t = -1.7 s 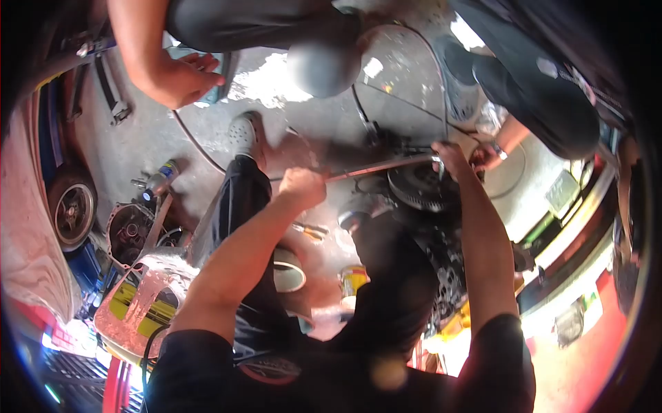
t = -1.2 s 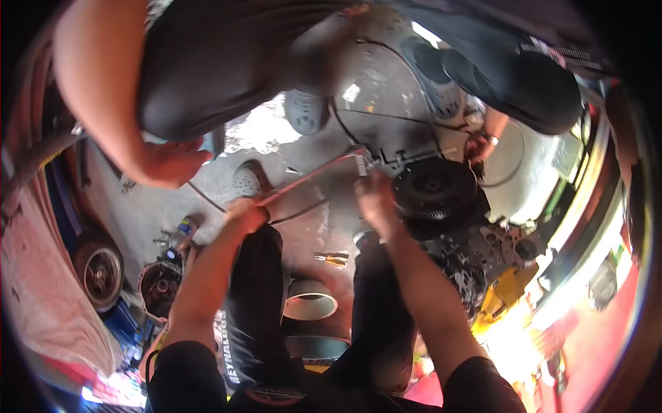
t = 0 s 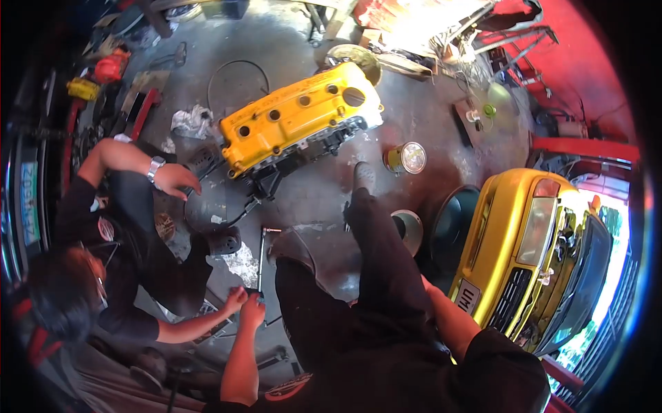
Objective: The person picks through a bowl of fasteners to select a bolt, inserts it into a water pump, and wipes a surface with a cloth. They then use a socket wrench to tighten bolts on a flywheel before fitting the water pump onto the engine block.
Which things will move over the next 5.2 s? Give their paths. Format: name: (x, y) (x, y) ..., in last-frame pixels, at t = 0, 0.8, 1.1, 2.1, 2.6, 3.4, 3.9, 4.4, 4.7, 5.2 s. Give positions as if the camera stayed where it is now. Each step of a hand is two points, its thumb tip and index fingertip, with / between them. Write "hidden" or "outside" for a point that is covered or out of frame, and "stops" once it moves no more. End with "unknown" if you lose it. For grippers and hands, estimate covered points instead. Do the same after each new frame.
left hand: (261, 303)/(258, 295) (343, 77)/(328, 68) (341, 74)/(324, 68) (340, 76)/(309, 78) (386, 95)/(376, 92) (346, 111)/(339, 111) stops
right hand: (404, 269)/(395, 273) (443, 164)/(441, 163) (422, 112)/(420, 111) (335, 116)/(330, 130) (333, 117)/(326, 132) (333, 119)/(330, 131) (335, 120)/(332, 131) (339, 122)/(336, 134) stops

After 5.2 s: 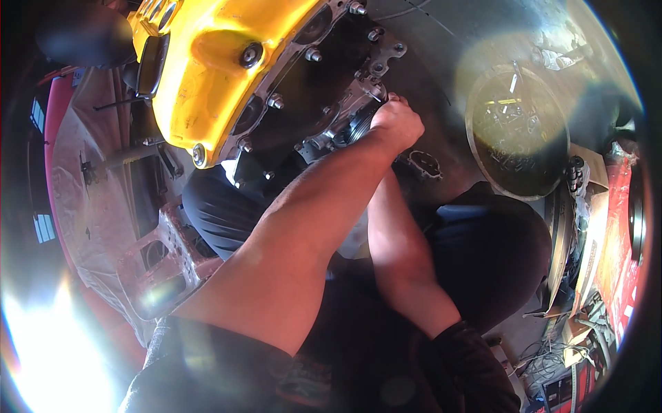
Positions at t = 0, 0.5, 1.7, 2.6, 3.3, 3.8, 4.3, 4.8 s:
left hand: (400, 132)/(399, 124) (404, 129)/(404, 126) (405, 130)/(404, 128) (411, 187)/(433, 173) (341, 236)/(345, 223) (352, 233)/(355, 220) (355, 253)/(360, 237) (350, 239)/(350, 233)
right hand: (395, 134)/(384, 139) (394, 141)/(382, 146) (392, 135)/(380, 140) (391, 144)/(377, 148) (410, 128)/(392, 130) (407, 122)/(377, 113) (395, 163)/(404, 159) (365, 205)/(369, 196)

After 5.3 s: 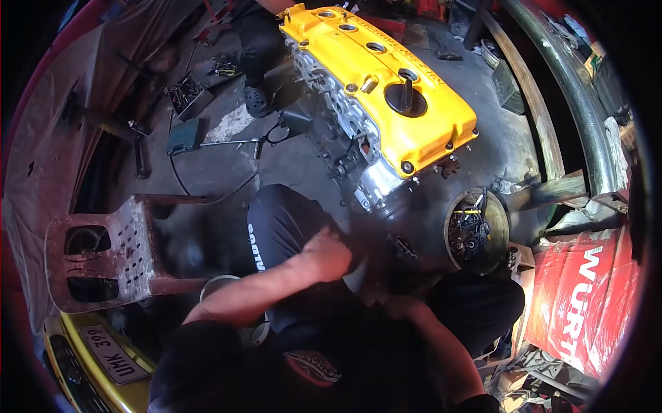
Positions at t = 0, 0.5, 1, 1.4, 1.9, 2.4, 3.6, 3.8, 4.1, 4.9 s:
aluminium water pump: (404, 247) (404, 247) (404, 247) (402, 247) (405, 250) (417, 231) (401, 210) (399, 206) (399, 221) (442, 248)
left hand: (341, 270)/(334, 263) (230, 209)/(247, 205) (260, 235)/(239, 220) (287, 250)/(257, 221) (279, 246)/(253, 220) (406, 252)/(410, 251) (417, 221)/(407, 211) (414, 216)/(403, 207) (409, 230)/(400, 220) (435, 262)/(433, 252)
right hand: (373, 312)/(373, 306) (379, 320)/(383, 315) (369, 285)/(376, 287) (388, 251)/(406, 264) (397, 255)/(405, 256) (408, 247)/(421, 242) (420, 202)/(416, 200) (418, 199)/(414, 197) (419, 212)/(418, 210) (440, 248)/(451, 257)

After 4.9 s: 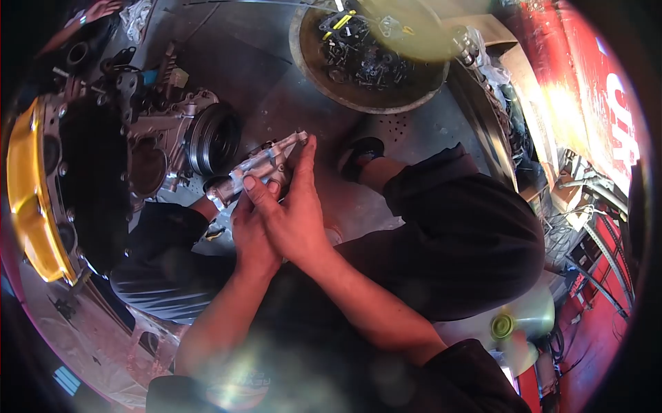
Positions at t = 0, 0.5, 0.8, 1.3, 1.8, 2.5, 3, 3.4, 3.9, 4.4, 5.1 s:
aluminium water pump: (257, 173) (280, 91) (319, 77) (322, 23) (312, 31) (339, 32) (346, 38) (347, 38) (384, 6) (332, 11) outside
left hand: (275, 192)/(272, 170) (222, 191)/(216, 163) (364, 110)/(372, 98) (368, 84)/(371, 81) (344, 79)/(341, 82) (380, 61)/(385, 52) (345, 60)/(340, 59) (332, 39)/(326, 41) (396, 72)/(401, 63) (355, 79)/(364, 70) (372, 34)/(379, 25)
right hand: (248, 183)/(316, 143) (281, 129)/(320, 74) (338, 103)/(328, 67) (302, 48)/(347, 39) (287, 58)/(324, 47) (316, 59)/(351, 46) (302, 73)/(366, 46) (295, 82)/(371, 48) (399, 16)/(384, 35) (340, 18)/(380, 25) outside

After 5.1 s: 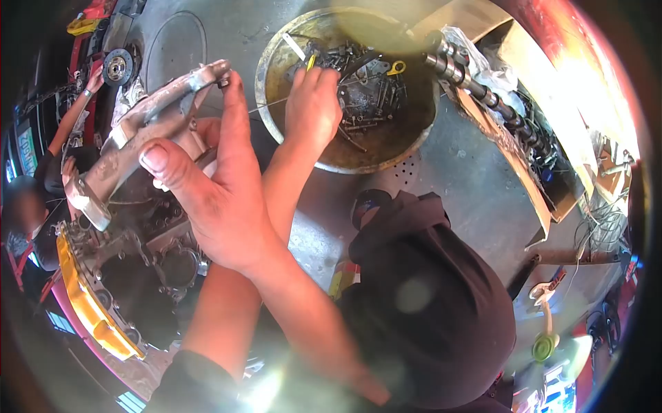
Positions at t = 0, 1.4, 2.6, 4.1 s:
aluminium water pump: (147, 134) (168, 104) (150, 105) (272, 95)
left hand: (333, 90)/(338, 73) (322, 52)/(318, 48) (332, 92)/(336, 90) (186, 93)/(185, 86)
right hand: (149, 155)/(230, 88) (165, 110)/(234, 72) (146, 118)/(215, 74) (325, 89)/(299, 54)

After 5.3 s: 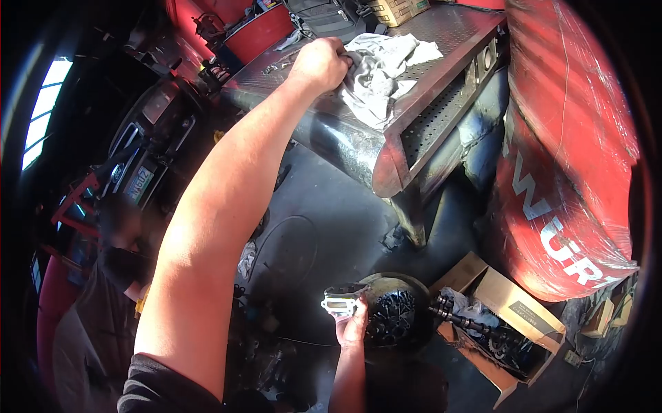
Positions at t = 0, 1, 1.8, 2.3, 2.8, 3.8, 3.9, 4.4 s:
aluminium water pump: (343, 300) (344, 305) (333, 310) (325, 311) (324, 316) (316, 337) (309, 347) (291, 360)
small steel bolt: hidden hidden hidden hidden hidden (275, 372) (271, 378) (259, 389)
white cloth rag: (381, 72) (395, 86) (381, 86) (380, 90) (390, 82) hidden hidden hidden
left hand: (349, 61)/(341, 53) (397, 65)/(376, 67) (309, 51)/(308, 26) (362, 88)/(356, 90) (364, 88)/(363, 80) (277, 379)/(275, 374) (273, 385)/(272, 380) (263, 396)/(258, 389)
right hand: (362, 298)/(353, 287) (363, 303)/(358, 288) (351, 304)/(348, 294) (342, 306)/(341, 294) (342, 311)/(340, 298) (324, 353)/(340, 334) (319, 358)/(320, 340) (297, 376)/(318, 361)

